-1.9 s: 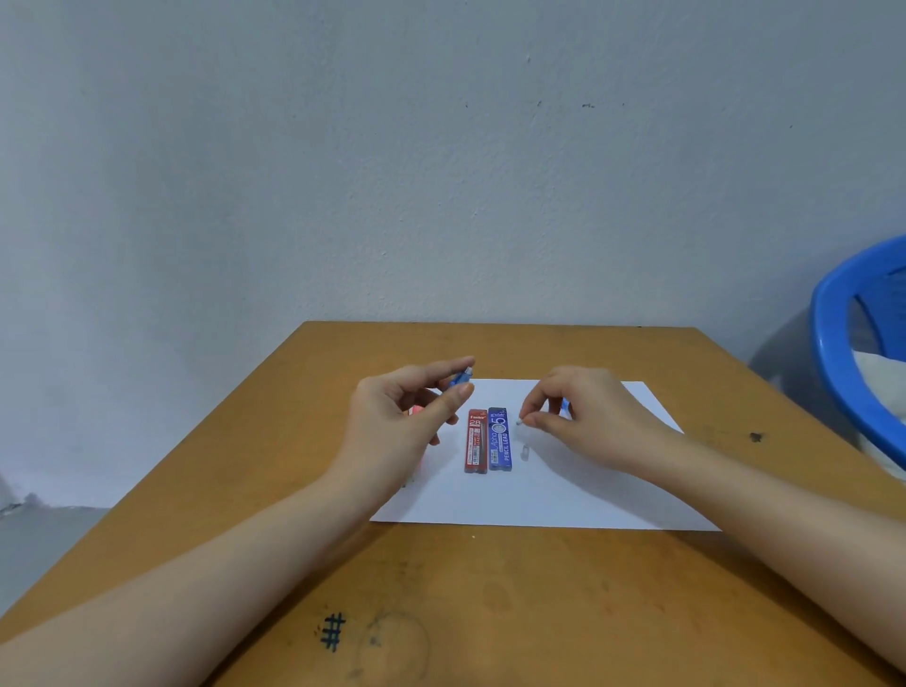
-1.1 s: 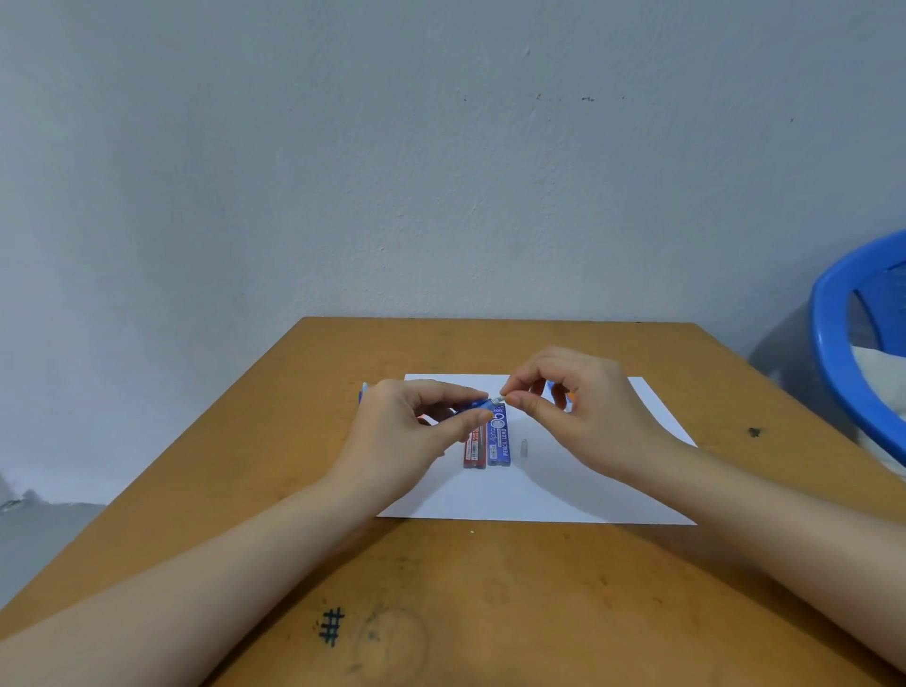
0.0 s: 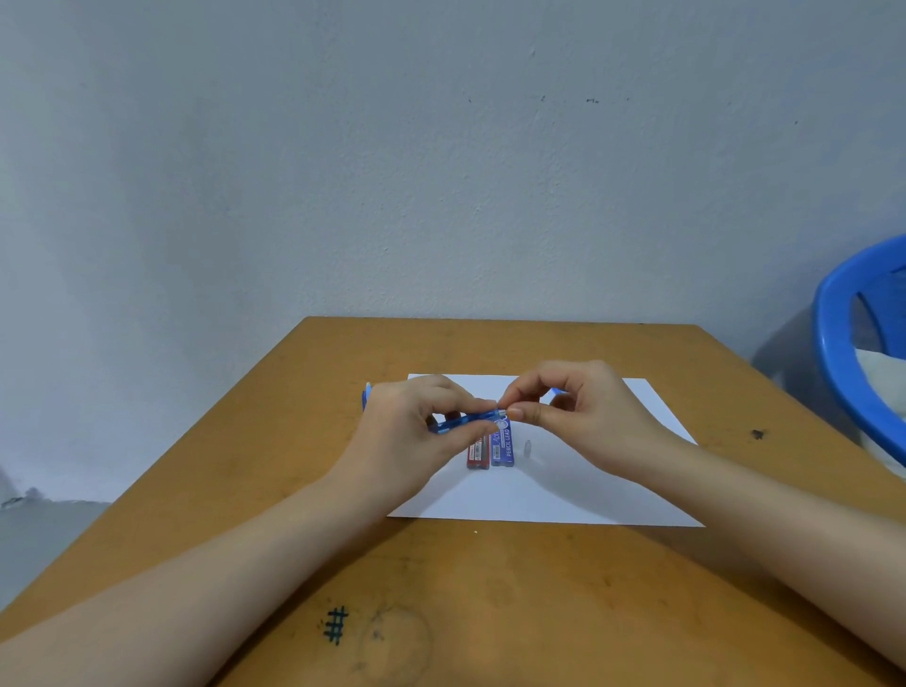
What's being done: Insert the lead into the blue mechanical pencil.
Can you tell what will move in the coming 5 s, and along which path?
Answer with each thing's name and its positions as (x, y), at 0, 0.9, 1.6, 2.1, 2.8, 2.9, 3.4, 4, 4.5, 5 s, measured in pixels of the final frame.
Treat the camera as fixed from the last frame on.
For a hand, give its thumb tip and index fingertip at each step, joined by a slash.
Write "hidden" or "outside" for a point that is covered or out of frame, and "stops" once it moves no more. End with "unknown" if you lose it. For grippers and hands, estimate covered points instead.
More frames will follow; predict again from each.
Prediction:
blue mechanical pencil: (453, 424) (446, 415) (447, 416) (458, 418) (541, 383) (549, 379) (574, 409) (580, 404) (581, 403) (568, 398)
clear pencil cap: (528, 448) (525, 436) (507, 403) (508, 397) (570, 324) (579, 318) hidden hidden hidden hidden
left hand: (492, 422)/(496, 400) (482, 414)/(481, 396) (484, 414)/(485, 396) (476, 420)/(487, 406) (495, 415)/(511, 415) (493, 404)/(512, 418) (517, 407)/(577, 490) (517, 394)/(601, 503) (516, 391)/(604, 503) (546, 428)/(585, 499)
right hand: (504, 407)/(500, 407) (520, 434)/(514, 431) (511, 412)/(500, 398) (507, 401)/(500, 396) (567, 321)/(553, 317) (574, 315)/(560, 311) (595, 330)/(611, 365) (599, 332)/(624, 357) (600, 325)/(621, 355) (595, 305)/(601, 339)

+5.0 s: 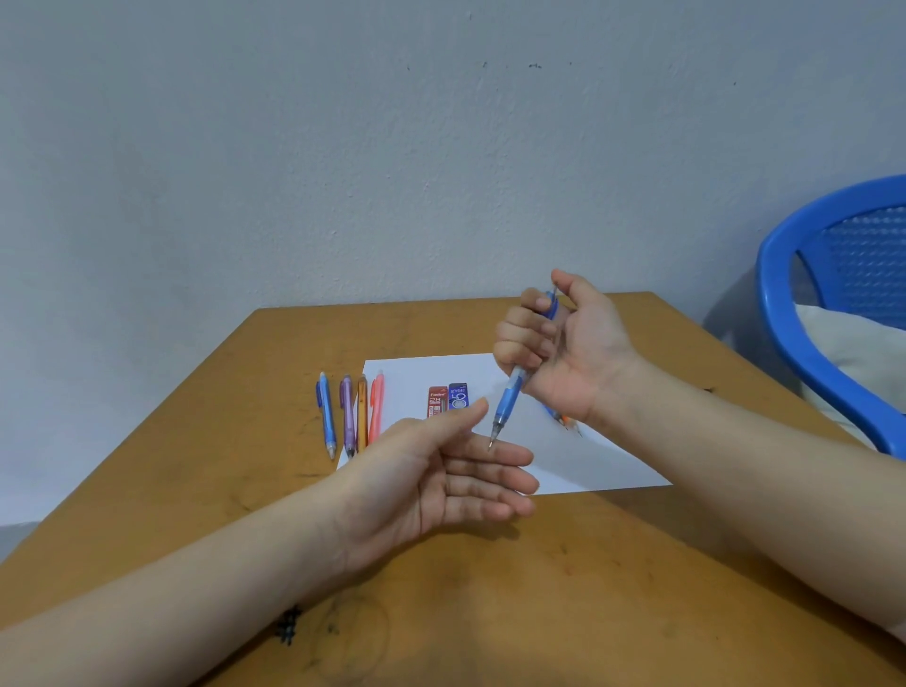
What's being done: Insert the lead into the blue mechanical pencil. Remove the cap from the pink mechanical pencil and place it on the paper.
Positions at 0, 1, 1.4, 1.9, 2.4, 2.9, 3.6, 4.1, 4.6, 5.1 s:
blue mechanical pencil: (520, 373) (528, 368) (528, 381) (535, 390) stops
pink mechanical pencil: (375, 411) (375, 411) (375, 411) (375, 411) (375, 411) (375, 411) (385, 377) (386, 362) (399, 369) (401, 368)
clear pencil cap: hidden (507, 313) (500, 344) hidden hidden hidden hidden hidden hidden hidden
clear pencil cap: hidden hidden hidden hidden hidden (381, 376) (413, 339) (454, 333) (472, 352) (474, 353)
left hand: (493, 404)/(535, 472) (438, 403)/(447, 380) (440, 415)/(427, 371) (439, 414)/(427, 380) (394, 376)/(399, 364) (394, 385)/(373, 388) (392, 368)/(383, 389) (397, 368)/(400, 352) (404, 382)/(411, 359) (403, 379)/(412, 358)
right hand: (542, 276)/(548, 310) (506, 368)/(508, 345) (500, 380)/(501, 332) (513, 373)/(514, 353) (468, 367)/(452, 347) (421, 440)/(414, 383) (422, 437)/(417, 379) (470, 362)/(459, 325) (472, 355)/(460, 341) (472, 354)/(463, 348)

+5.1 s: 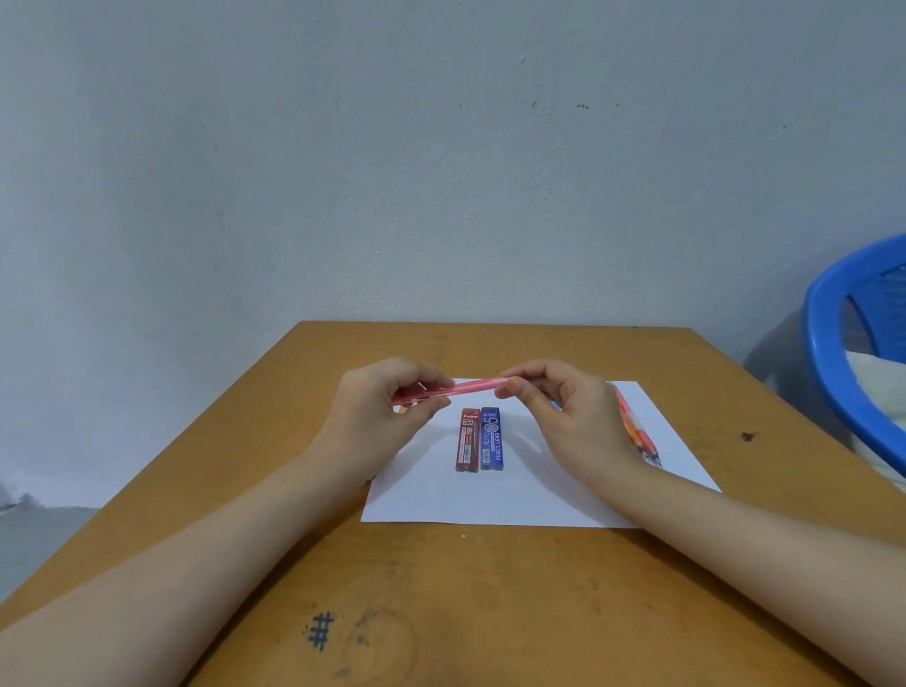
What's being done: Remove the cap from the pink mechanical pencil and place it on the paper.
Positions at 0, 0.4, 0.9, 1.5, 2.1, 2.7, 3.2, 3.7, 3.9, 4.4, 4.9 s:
pink mechanical pencil: (447, 391) (427, 383) (428, 385) (433, 389) (438, 396) (433, 390) (434, 391) (449, 393) (461, 396) (504, 411) (545, 491)
clear pencil cap: (511, 380) (524, 367) (512, 451) stops
small white pencil eraser: hidden (489, 364) (490, 367) (497, 373) (511, 383) (521, 444) (517, 457) stops
left hand: (440, 400)/(450, 380) (427, 392)/(434, 372) (427, 393)/(436, 376) (429, 397)/(441, 381) (435, 405)/(446, 389) (431, 399)/(440, 382) (434, 401)/(441, 381) (436, 408)/(460, 382) (453, 410)/(476, 381) (493, 421)/(496, 402) (457, 428)/(448, 396)
right hand: (509, 380)/(500, 375) (528, 363)/(521, 363) (510, 440)/(505, 441) (517, 384)/(512, 373) (520, 381)/(515, 381) (524, 434)/(517, 437) (518, 452)/(511, 452) (520, 387)/(511, 365) (518, 374)/(519, 358) (516, 361)/(529, 347) (522, 441)/(525, 432)

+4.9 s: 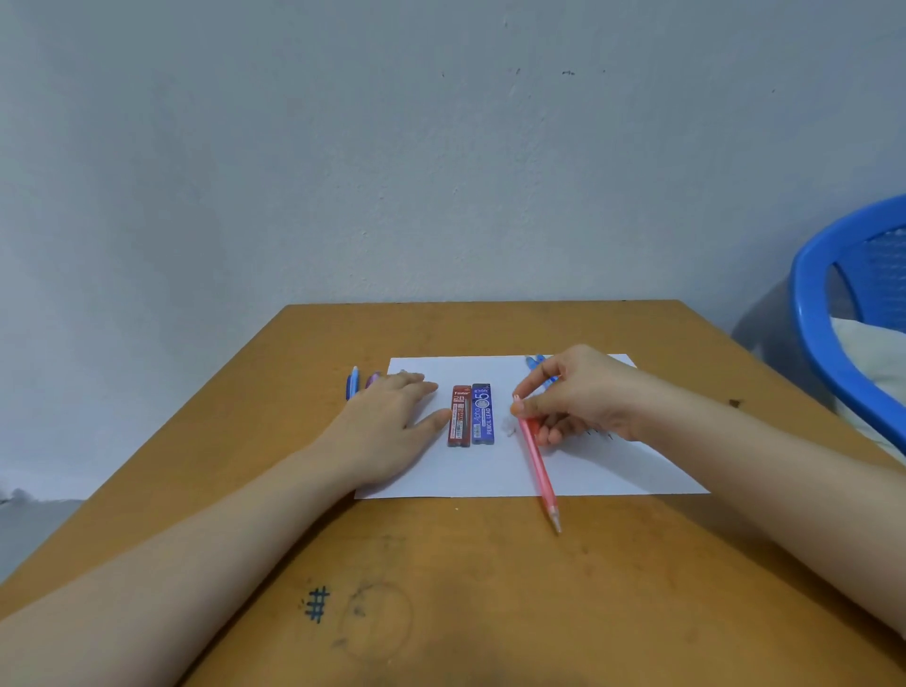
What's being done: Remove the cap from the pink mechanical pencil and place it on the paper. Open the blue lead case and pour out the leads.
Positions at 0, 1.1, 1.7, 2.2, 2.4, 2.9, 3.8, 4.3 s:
blue lead case: (483, 414) (483, 414) (483, 414) (475, 402) (465, 389) (454, 343) (458, 358) (455, 355)
red lead case: (460, 415) (460, 415) (460, 415) (460, 415) (442, 414) stops
left hand: (448, 404)/(438, 374) (404, 370)/(410, 352) (377, 369)/(362, 352) (379, 368)/(364, 354) (380, 362)/(373, 342) (448, 368)/(441, 326) (444, 372)/(454, 340) (440, 372)/(451, 337)
right hand: (513, 414)/(516, 406) (492, 360)/(485, 363) (452, 418)/(446, 361) (470, 432)/(451, 355) (460, 389)/(441, 353) (482, 352)/(471, 323) (504, 364)/(484, 342) (506, 347)/(480, 335)

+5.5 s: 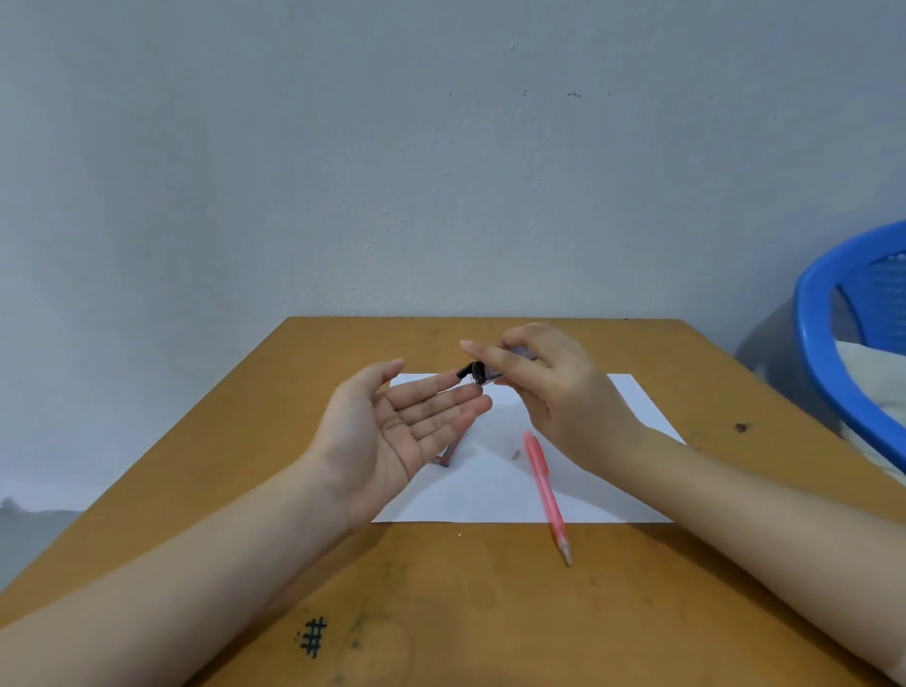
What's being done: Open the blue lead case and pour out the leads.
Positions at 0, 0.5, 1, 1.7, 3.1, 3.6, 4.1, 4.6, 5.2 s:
thin pencil lead: hidden hidden hidden hidden hidden (458, 380) (458, 377) (460, 373) (430, 359)
left hand: (415, 364)/(467, 383) (417, 362)/(466, 382) (416, 362)/(467, 383) (416, 363)/(467, 382) (464, 402)/(468, 396) (446, 382)/(451, 390) (444, 376)/(450, 377) (435, 372)/(442, 373) (372, 336)/(390, 338)
right hand: (508, 360)/(472, 334) (504, 354)/(498, 304) (515, 353)/(480, 337) (506, 353)/(483, 322) (508, 358)/(478, 340) (509, 355)/(481, 337) (508, 364)/(484, 333) (511, 364)/(488, 330) (498, 377)/(484, 337)

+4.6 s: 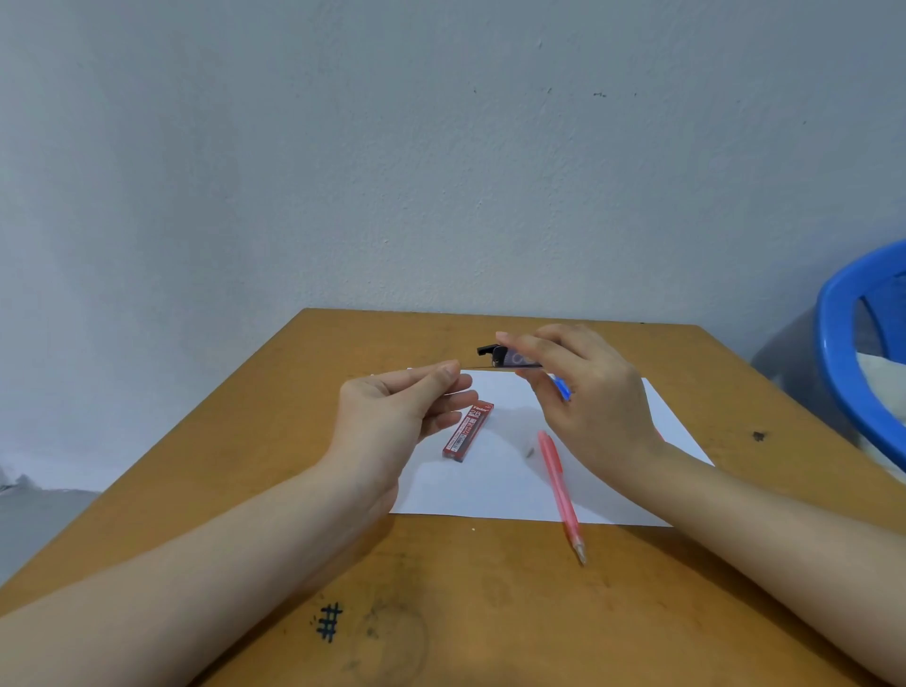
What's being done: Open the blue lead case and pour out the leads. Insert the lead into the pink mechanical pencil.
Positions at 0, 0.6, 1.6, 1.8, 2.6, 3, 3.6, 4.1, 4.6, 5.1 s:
pink mechanical pencil: (562, 496) (562, 496) (562, 496) (562, 496) (562, 496) (562, 496) (562, 496) (562, 496) (562, 496) (581, 481)
blue lead case: (521, 357) (525, 366) (532, 363) (534, 367) (513, 392) (497, 429) (493, 435) (485, 435) stops
thin pencil lead: (480, 368) (450, 353) (439, 408) (439, 409) (437, 410) (437, 410) (438, 407) (441, 407) (435, 400) (449, 404)
left hand: (455, 366)/(461, 368) (394, 328)/(411, 331) (442, 361)/(455, 350) (443, 362)/(456, 351) (438, 364)/(451, 352) (438, 364)/(451, 352) (437, 364)/(453, 352) (441, 364)/(453, 353) (433, 359)/(445, 347) (430, 358)/(440, 347)
right hand: (530, 362)/(508, 327) (517, 374)/(503, 333) (511, 369)/(520, 298) (517, 373)/(523, 311) (511, 381)/(510, 337) (491, 412)/(488, 381) (485, 412)/(496, 395) (497, 383)/(490, 364) (516, 453)/(520, 383) (554, 452)/(539, 415)

